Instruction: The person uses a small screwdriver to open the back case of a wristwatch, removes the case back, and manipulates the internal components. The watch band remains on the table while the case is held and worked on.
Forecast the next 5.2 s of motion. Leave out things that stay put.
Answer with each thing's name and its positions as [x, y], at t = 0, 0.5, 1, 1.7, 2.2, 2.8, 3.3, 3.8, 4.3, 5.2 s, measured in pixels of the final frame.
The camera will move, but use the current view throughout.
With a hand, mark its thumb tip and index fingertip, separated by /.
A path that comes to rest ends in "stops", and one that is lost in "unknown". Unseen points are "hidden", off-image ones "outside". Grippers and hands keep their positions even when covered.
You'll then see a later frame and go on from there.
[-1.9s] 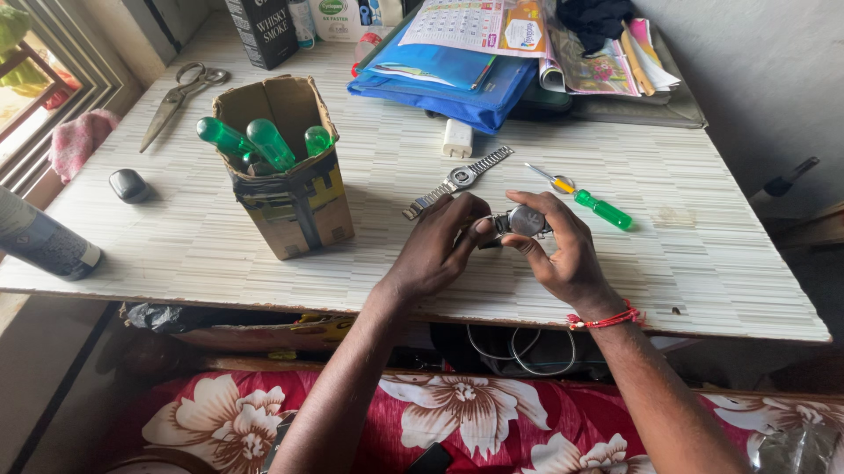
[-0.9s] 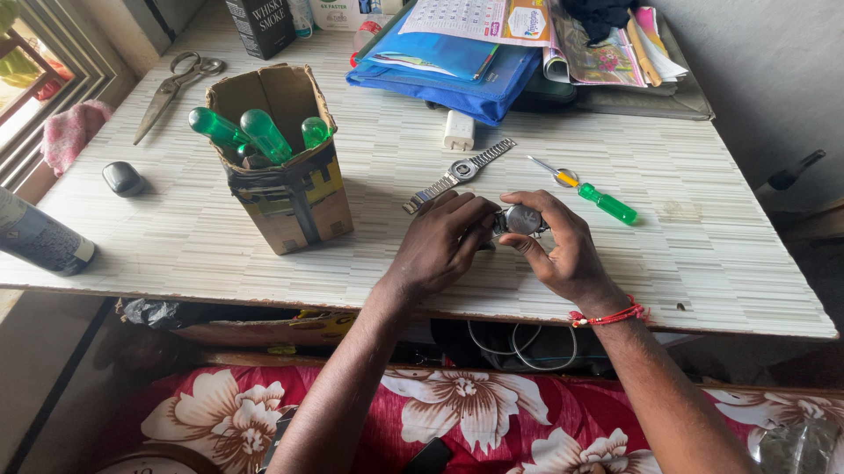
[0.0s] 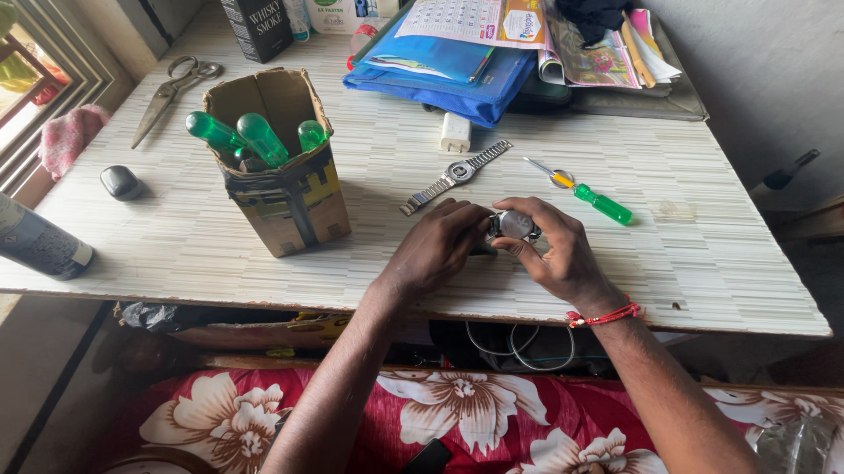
wristwatch with dark band: [514, 225] [512, 227] [516, 217] [520, 211] [522, 207] [537, 191] [530, 193] stops
small yellow screwdriver: hidden hidden hidden hidden [467, 202] [467, 213] [487, 209] [498, 198] hidden hidden
left hand: [485, 226]/[485, 226] [484, 232]/[482, 228] [469, 213]/[470, 195] [452, 189]/[441, 170] [511, 203]/[495, 164] [506, 203]/[498, 194] [504, 212]/[505, 189] [497, 205]/[496, 200] [498, 203]/[502, 190] [499, 204]/[505, 189]
right hand: [493, 246]/[500, 206] [500, 247]/[497, 210] [495, 238]/[501, 203] [499, 231]/[518, 193] [514, 219]/[527, 196] [546, 191]/[546, 174] [523, 211]/[531, 178] stops

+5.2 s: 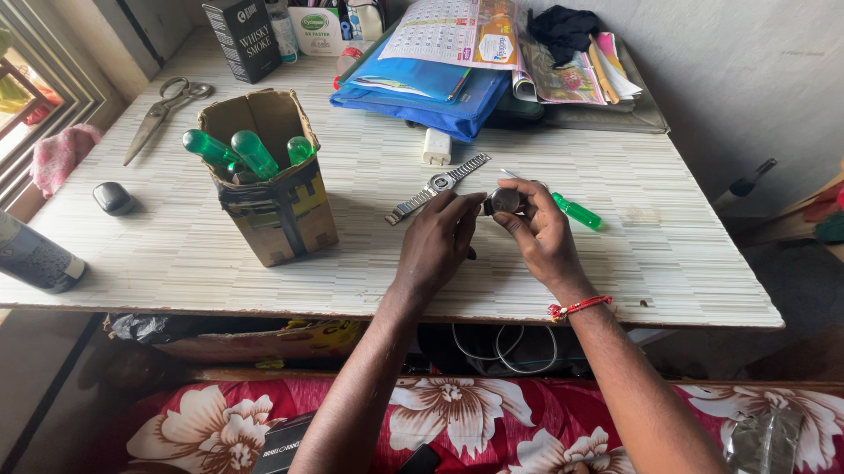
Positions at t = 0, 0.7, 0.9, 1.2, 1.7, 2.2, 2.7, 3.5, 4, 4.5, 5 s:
left hand: [477, 212]/[483, 197] [476, 213]/[478, 204] [480, 216]/[476, 207] [474, 215]/[479, 200] [475, 214]/[481, 199] [472, 216]/[478, 203] [473, 215]/[480, 206] [474, 215]/[476, 211] stops
right hand: [498, 216]/[502, 185] [499, 216]/[496, 188] [499, 218]/[492, 190] [494, 219]/[491, 188] [494, 219]/[492, 189] [494, 218]/[492, 191] [493, 220]/[491, 191] [494, 218]/[491, 192] [493, 220]/[490, 194] stops

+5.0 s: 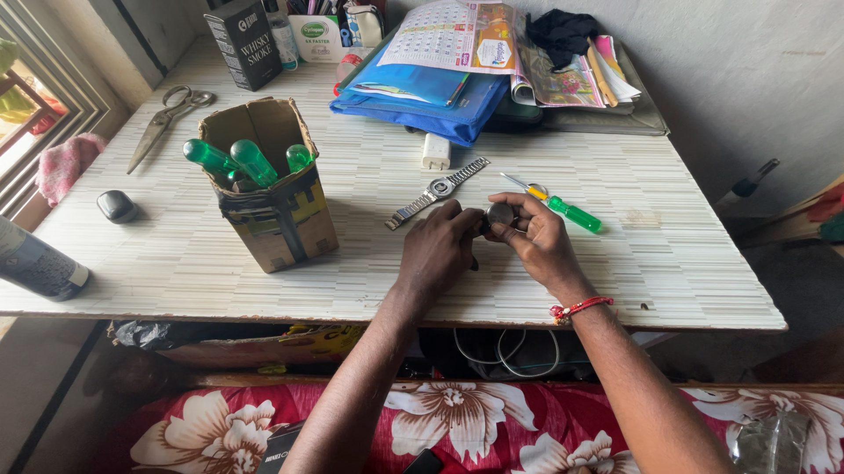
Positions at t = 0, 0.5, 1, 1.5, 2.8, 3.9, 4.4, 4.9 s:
left hand: [475, 225]/[478, 219] [483, 221]/[475, 228] [484, 221]/[475, 231] [485, 221]/[483, 203] [489, 222]/[484, 221] [489, 215]/[491, 218] [493, 211]/[492, 214] [496, 211]/[494, 212]
right hand: [494, 226]/[490, 202] [496, 224]/[493, 200] [497, 224]/[494, 203] [504, 214]/[504, 192] [504, 217]/[504, 207] [505, 218]/[505, 204] [508, 212]/[507, 203] [512, 211]/[511, 201]

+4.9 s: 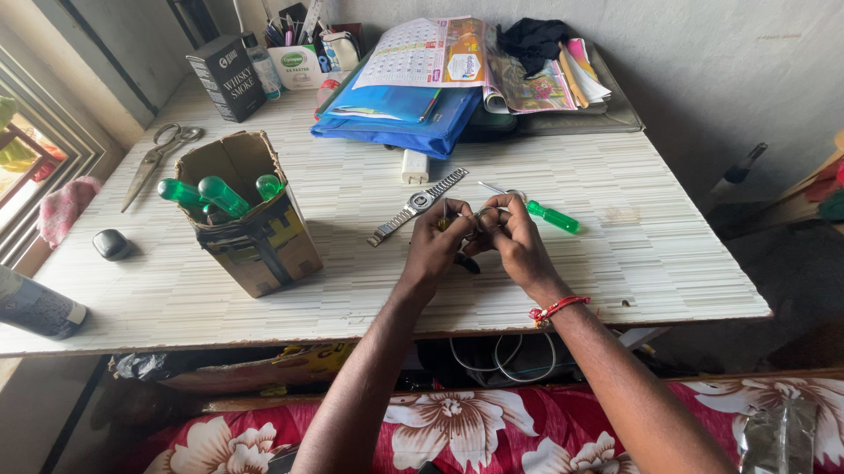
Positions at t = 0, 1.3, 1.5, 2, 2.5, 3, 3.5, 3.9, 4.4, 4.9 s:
wristwatch with dark band: [484, 224] [483, 226] [482, 226] [486, 227] [488, 227] [479, 211] stops
left hand: [470, 220]/[470, 221] [473, 214]/[448, 203] [470, 215]/[444, 206] [474, 219]/[451, 209] [475, 214]/[456, 207] [469, 211]/[461, 174] [469, 213]/[462, 211] [473, 215]/[464, 212] [470, 217]/[456, 199] [448, 205]/[465, 169]
right hand: [487, 218]/[486, 208] [484, 213]/[480, 222] [482, 216]/[479, 224] [489, 211]/[483, 228] [489, 209]/[485, 222] [484, 199]/[477, 209] [489, 195]/[480, 208] stops

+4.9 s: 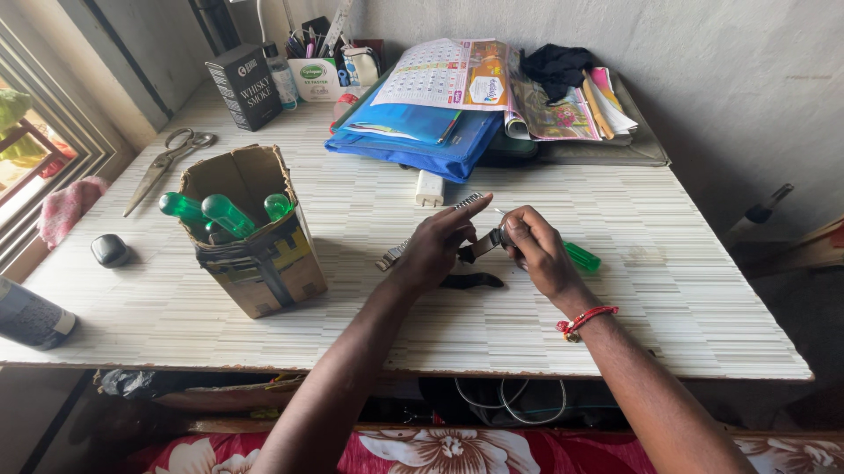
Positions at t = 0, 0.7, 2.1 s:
left hand: [466, 231]/[487, 195] [487, 238]/[497, 220] [492, 241]/[499, 216]

